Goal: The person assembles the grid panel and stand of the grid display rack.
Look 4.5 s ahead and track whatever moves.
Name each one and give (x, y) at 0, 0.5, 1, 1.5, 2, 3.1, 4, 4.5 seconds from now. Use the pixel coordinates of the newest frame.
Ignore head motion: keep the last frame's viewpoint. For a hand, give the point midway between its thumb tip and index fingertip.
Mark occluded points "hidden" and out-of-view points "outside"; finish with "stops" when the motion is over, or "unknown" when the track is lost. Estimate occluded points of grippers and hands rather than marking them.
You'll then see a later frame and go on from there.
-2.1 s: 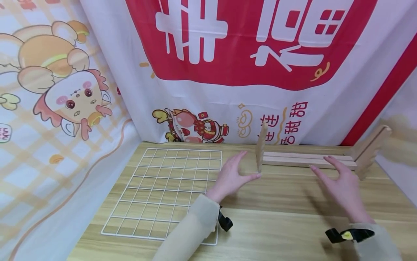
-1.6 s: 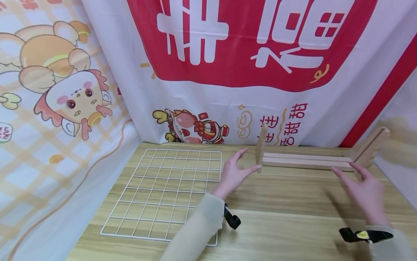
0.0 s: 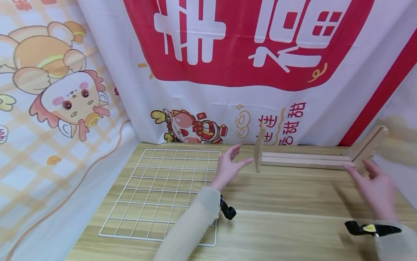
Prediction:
left hand: (242, 151) (236, 151) (223, 149) (207, 151) (193, 157) (156, 163) (137, 168) (137, 171)
right hand: (351, 162) (341, 160) (325, 160) (307, 162) (283, 169) (231, 197) (217, 201) (221, 200)

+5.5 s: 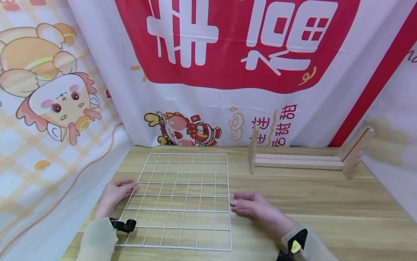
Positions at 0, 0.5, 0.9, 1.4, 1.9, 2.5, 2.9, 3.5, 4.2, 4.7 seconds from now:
white wire grid panel: (182, 194) (185, 190) (188, 190) (187, 185) (186, 178) (186, 169) (185, 165) (181, 163) stops
left hand: (132, 182) (137, 183) (141, 183) (138, 173) (133, 164) (130, 156) (126, 152) (120, 149) (112, 146) (132, 145)
right hand: (230, 198) (230, 195) (228, 193) (229, 192) (232, 184) (236, 179) (237, 175) (235, 175) (232, 179) (232, 180)

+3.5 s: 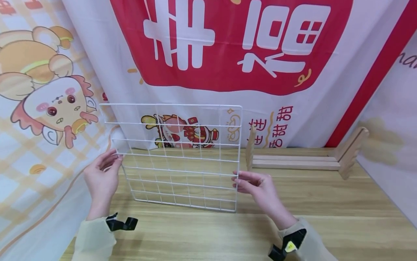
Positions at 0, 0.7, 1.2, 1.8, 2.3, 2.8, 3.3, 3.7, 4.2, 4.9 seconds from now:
wooden rack stand: (296, 162) (296, 162) (296, 162) (296, 162) (296, 162) (296, 162) (296, 162) (296, 162) (295, 163) (284, 165)
left hand: (117, 152) (108, 149) (129, 148) (140, 143) stops
right hand: (232, 176) (230, 181) (230, 182) (230, 183) (248, 175) (300, 158) (352, 153) (365, 151) (357, 144) (345, 143)

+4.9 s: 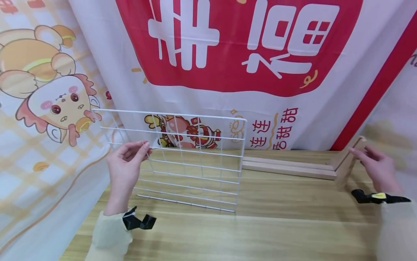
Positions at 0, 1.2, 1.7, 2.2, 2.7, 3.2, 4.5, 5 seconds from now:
white wire grid panel: (179, 167) (180, 166) (182, 167) (182, 167) (189, 169) (189, 169) (210, 130) (222, 120)
wooden rack stand: (288, 167) (261, 177) (247, 183) (237, 187) (230, 191) (226, 194) stops
left hand: (144, 143) (147, 141) (147, 142) (147, 143) (153, 145) (154, 143) (177, 101) (189, 85)
right hand: (352, 146) (315, 156) (300, 160) (287, 163) (280, 166) (276, 170) (277, 173) (277, 174)

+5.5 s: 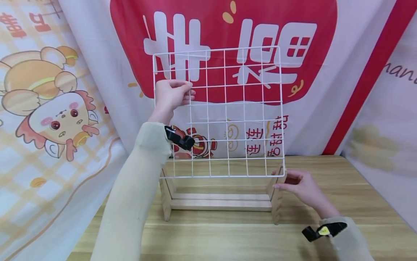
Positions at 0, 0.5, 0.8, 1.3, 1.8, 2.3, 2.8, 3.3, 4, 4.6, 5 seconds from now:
white wire grid panel: (220, 114) (218, 103) (218, 101) (218, 99) (220, 103) (220, 104) (220, 105) (221, 108) (220, 119) (224, 131) (223, 135)
left hand: (188, 82) (185, 72) (183, 71) (182, 69) (185, 72) (185, 74) (185, 77) (183, 81) (181, 91) (189, 104) (189, 108)

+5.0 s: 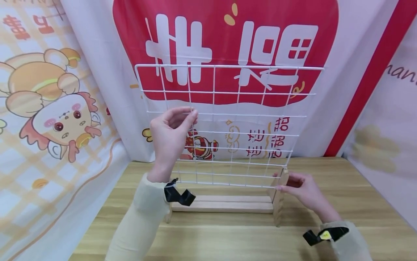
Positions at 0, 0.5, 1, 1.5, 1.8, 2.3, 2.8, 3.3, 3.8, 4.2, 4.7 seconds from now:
white wire grid panel: (225, 136) (225, 136) (224, 137) (224, 143) (224, 144) (224, 144) (221, 148) (223, 146) (223, 151) (224, 156) (224, 158)
left hand: (191, 109) (190, 112) (189, 112) (190, 121) (191, 123) (190, 123) (160, 130) (155, 139) (157, 144) (159, 148) (160, 150)
right hand: (272, 180) (272, 180) (272, 180) (272, 179) (275, 175) (289, 138) (285, 138) (287, 139) (286, 144) (286, 149) (284, 151)

